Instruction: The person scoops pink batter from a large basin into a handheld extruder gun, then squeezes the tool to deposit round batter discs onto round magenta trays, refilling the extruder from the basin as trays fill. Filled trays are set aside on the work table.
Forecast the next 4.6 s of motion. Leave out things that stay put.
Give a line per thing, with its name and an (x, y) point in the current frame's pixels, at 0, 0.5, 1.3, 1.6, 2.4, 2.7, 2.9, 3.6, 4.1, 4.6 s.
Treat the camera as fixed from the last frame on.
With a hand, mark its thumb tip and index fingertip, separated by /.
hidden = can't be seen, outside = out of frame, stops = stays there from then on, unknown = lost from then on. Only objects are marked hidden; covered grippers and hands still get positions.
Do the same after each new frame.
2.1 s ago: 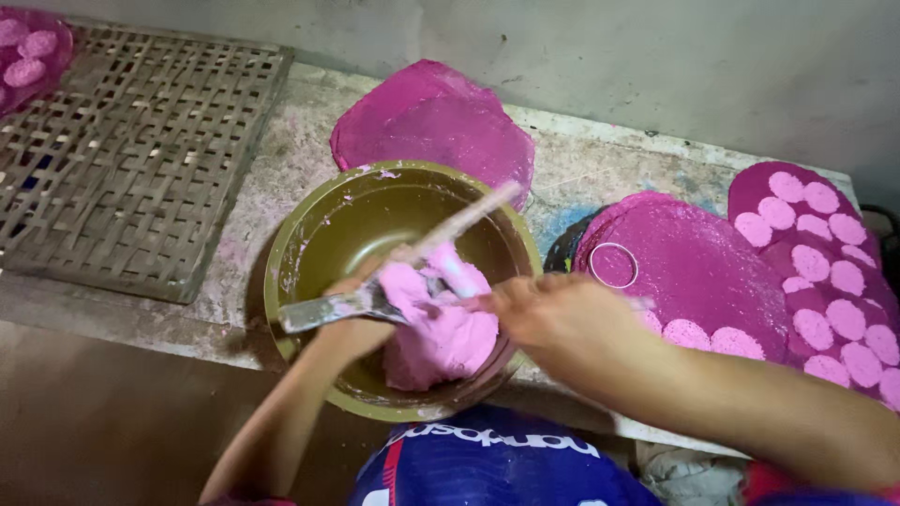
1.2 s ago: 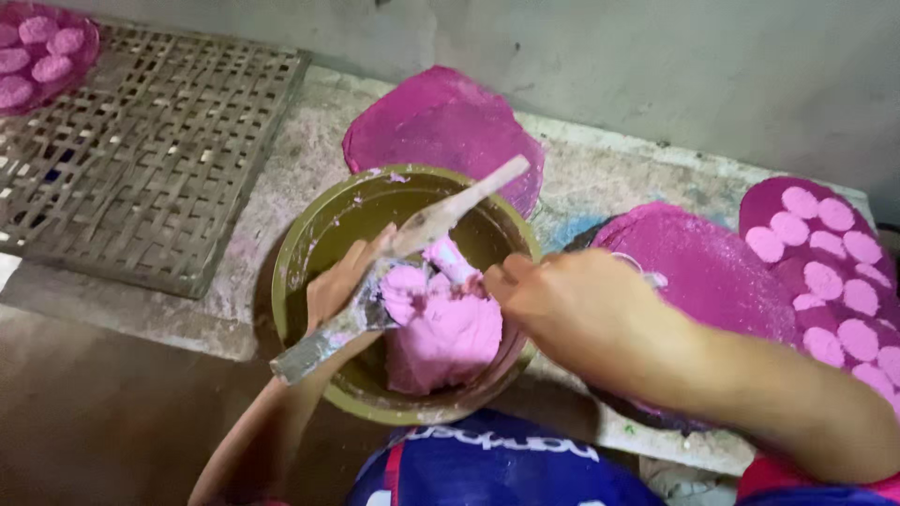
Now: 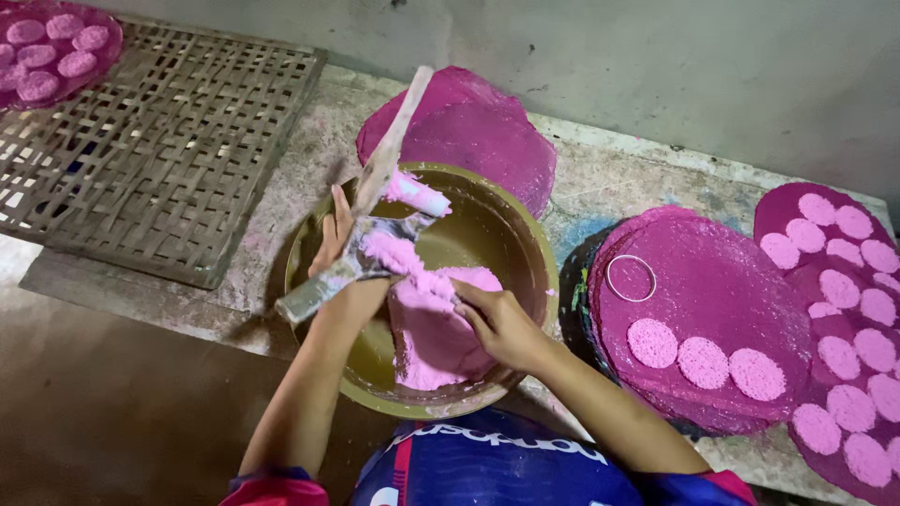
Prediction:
wooden-handled dough extruder with brass barrel: (377, 236) (448, 269) (670, 399) (701, 385) (876, 413) (871, 403) (873, 407) (847, 398) (773, 375) (738, 329)
narrow metal spatula: (429, 285) (446, 358) stops
white ring mold: (631, 278) (631, 278) (631, 278) (631, 278) (624, 327) (651, 330) (652, 331) (671, 339) (684, 330) (684, 330)
left hand: (397, 239)/(361, 203) (448, 327)/(458, 306) (643, 422)/(655, 380) (651, 391)/(653, 343) (606, 358)/(579, 334) (640, 372)/(621, 308) (646, 365)/(640, 292) (660, 376)/(666, 302) (684, 282)/(735, 261) (646, 254)/(661, 242)
right hand: (464, 307)/(449, 283) (519, 281)/(524, 220) (753, 454)/(790, 365) outside/(731, 417) outside/(814, 433) (871, 481)/(806, 412) (870, 484)/(808, 411) (849, 475)/(796, 405) (845, 422)/(747, 437) (806, 355)/(772, 404)

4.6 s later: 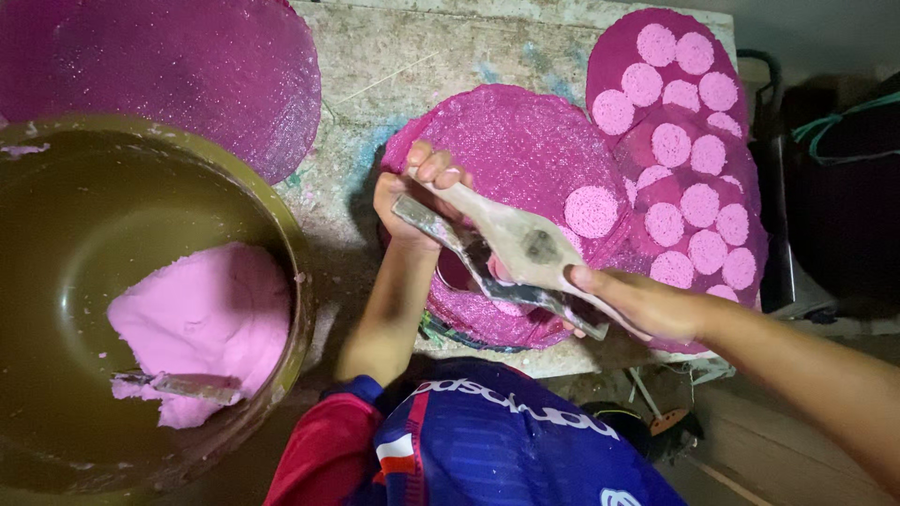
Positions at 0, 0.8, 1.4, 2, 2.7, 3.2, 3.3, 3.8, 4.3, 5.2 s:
wooden-handled dough extruder with brass barrel: (515, 256) (496, 232) (490, 234) (507, 228) (607, 208) (497, 200) (483, 187) (473, 176) (454, 180) (493, 162)
white ring mold: (460, 270) (460, 270) (460, 270) (460, 270) (450, 197) (448, 205) stops
left hand: (400, 183)/(410, 165) (389, 134)/(404, 144) (379, 148)/(396, 152) (389, 143)/(420, 139) (457, 236)/(427, 148) (356, 103)/(406, 108) (334, 98)/(374, 115) (347, 100)/(375, 122) (324, 92)/(355, 115) (411, 114)/(411, 106)
right hand: (581, 272)/(564, 316) (542, 258)/(551, 280) (534, 257)/(545, 286) (559, 270)/(535, 274) (661, 270)/(592, 243) (545, 209)/(539, 253) (528, 194)/(546, 243) (515, 187)/(531, 202) (495, 190)/(509, 219) (548, 204)/(520, 201)

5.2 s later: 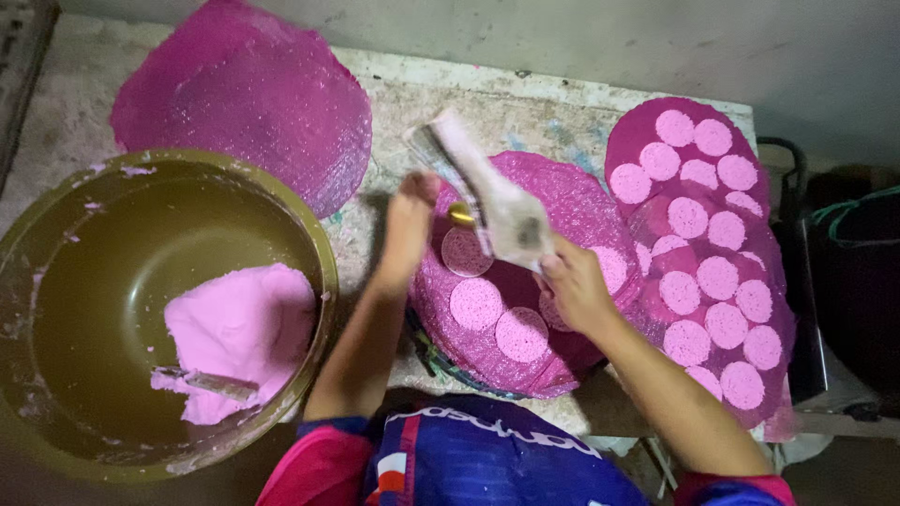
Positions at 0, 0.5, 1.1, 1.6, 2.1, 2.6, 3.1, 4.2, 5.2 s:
wooden-handled dough extruder with brass barrel: (503, 218) (699, 304) (766, 385) (593, 356) outside (63, 485) (12, 344) outside (120, 326)
narrow metal spatula: (205, 381) (205, 381) (205, 381) (205, 381) (205, 381) (205, 381) (205, 381) (170, 411) (16, 403)
white ring mold: (467, 250) (472, 250) (532, 261) (518, 267) stops
left hand: (438, 174)/(440, 168) (496, 268)/(452, 198) (545, 286)/(538, 234) (543, 391)/(560, 334) outside (43, 487)/(97, 455) (65, 371)/(62, 348) (24, 349)/outside (105, 335)/(102, 286)
right hand: (548, 258)/(528, 256) (715, 369)/(652, 355) (768, 437)/(708, 405) (625, 435)/(625, 393) outside outside/(245, 500) (233, 342)/(229, 328) (204, 404)/(210, 394) (75, 406)/(72, 385)

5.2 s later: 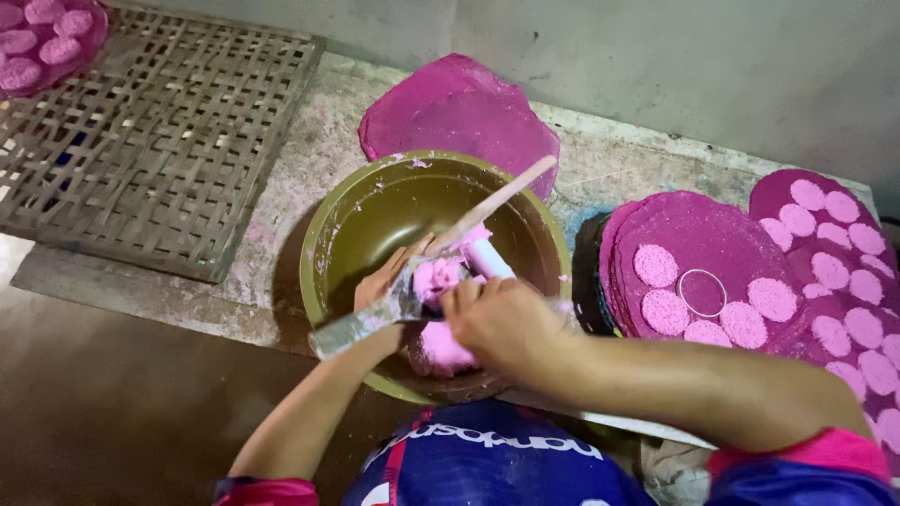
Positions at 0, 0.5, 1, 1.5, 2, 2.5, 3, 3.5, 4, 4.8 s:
wooden-handled dough extruder with brass barrel: (433, 277) (417, 266) (416, 268) (386, 242) (399, 229) (449, 252) (638, 386) (739, 342) (814, 329) (752, 289)
narrow metal spatula: (471, 295) (469, 272) (458, 276) (403, 233) (446, 258) (451, 351) stops
left hand: (426, 281)/(424, 244) (417, 287)/(407, 244) (424, 278)/(420, 227) (391, 242)/(374, 215) (417, 252)/(375, 197) (447, 301)/(458, 291) (619, 397)/(607, 365) (744, 375)/(732, 352) (750, 248)/(766, 240) (674, 213)/(685, 213)
right hand: (480, 313)/(475, 298) (503, 288)/(494, 274) (488, 300)/(486, 286) (463, 287)/(453, 245) (479, 285)/(471, 261) (515, 279)/(500, 234) (753, 424)/(749, 395) outside/(797, 344) (871, 367)/(810, 402) (805, 305)/(799, 362)

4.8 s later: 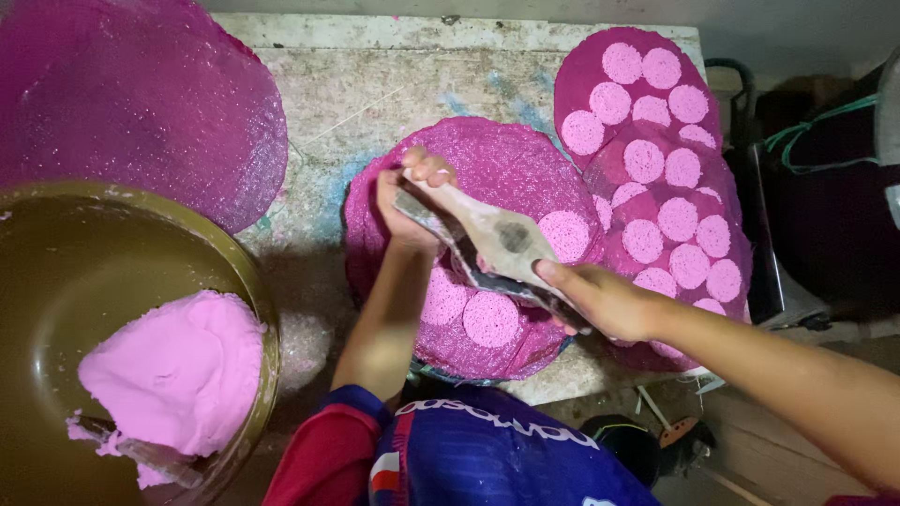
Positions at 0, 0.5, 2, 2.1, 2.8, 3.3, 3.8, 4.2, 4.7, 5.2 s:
wooden-handled dough extruder with brass barrel: (495, 250) (496, 224) (636, 266) (657, 277) (683, 288) (621, 288) (571, 276) (444, 253) (425, 246) (402, 242)
white ring mold: (471, 250) (471, 250) (482, 256) (483, 255) (428, 188) (407, 247) (415, 266) stops
stack of round magenta trays: (471, 247) (471, 247) (471, 247) (471, 247) (474, 234) (461, 230) stops
left hand: (396, 166)/(407, 165) (398, 126)/(412, 133) (475, 291)/(489, 209) (477, 288)/(488, 203) (367, 207)/(360, 188) (405, 319)/(395, 267) (415, 303)/(402, 254) (289, 179)/(337, 196) (284, 189)/(320, 208) (257, 181)/(295, 201)
right hand: (545, 264)/(557, 319) (539, 253)/(550, 283) (664, 338)/(600, 304) (680, 346)/(617, 304) (700, 359)/(635, 302) (644, 353)/(577, 309) (596, 336)/(547, 331) (501, 259)/(517, 303) (465, 255)/(503, 276) (442, 250)/(468, 266)

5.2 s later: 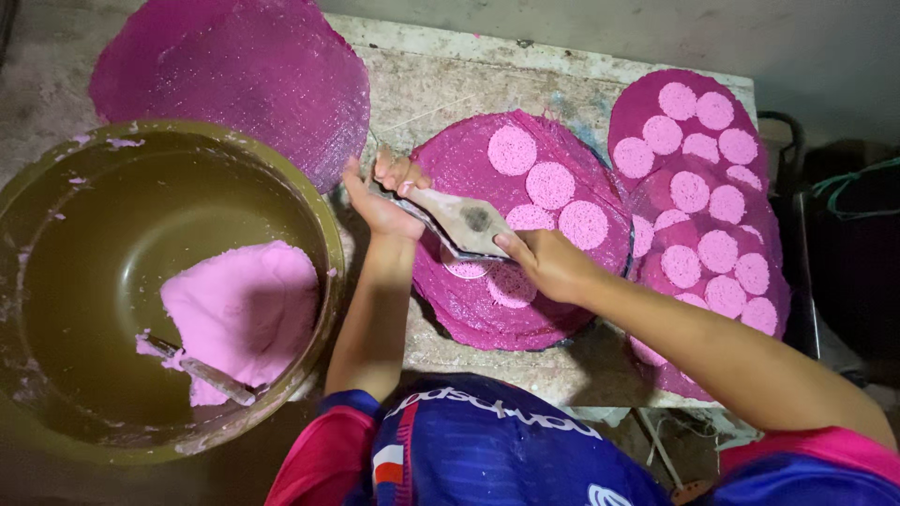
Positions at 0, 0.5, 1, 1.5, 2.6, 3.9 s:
wooden-handled dough extruder with brass barrel: (464, 225) (476, 214) (522, 200) (645, 248) (518, 489) outside
narrow metal spatula: (198, 368) (198, 368) (198, 368) (198, 368) (198, 368) (188, 238)
white ring mold: (465, 254) (465, 254) (465, 254) (473, 196) (484, 186) (484, 186)
left hand: (349, 152)/(379, 173) (363, 143)/(391, 161) (456, 221)/(442, 180) (484, 228)/(465, 152) (456, 475)/(463, 468) (13, 325)/outside
right hand: (500, 236)/(517, 259) (511, 224)/(523, 240) (567, 234)/(546, 240) (673, 294)/(621, 303) outside/(562, 469) (234, 254)/(228, 250)

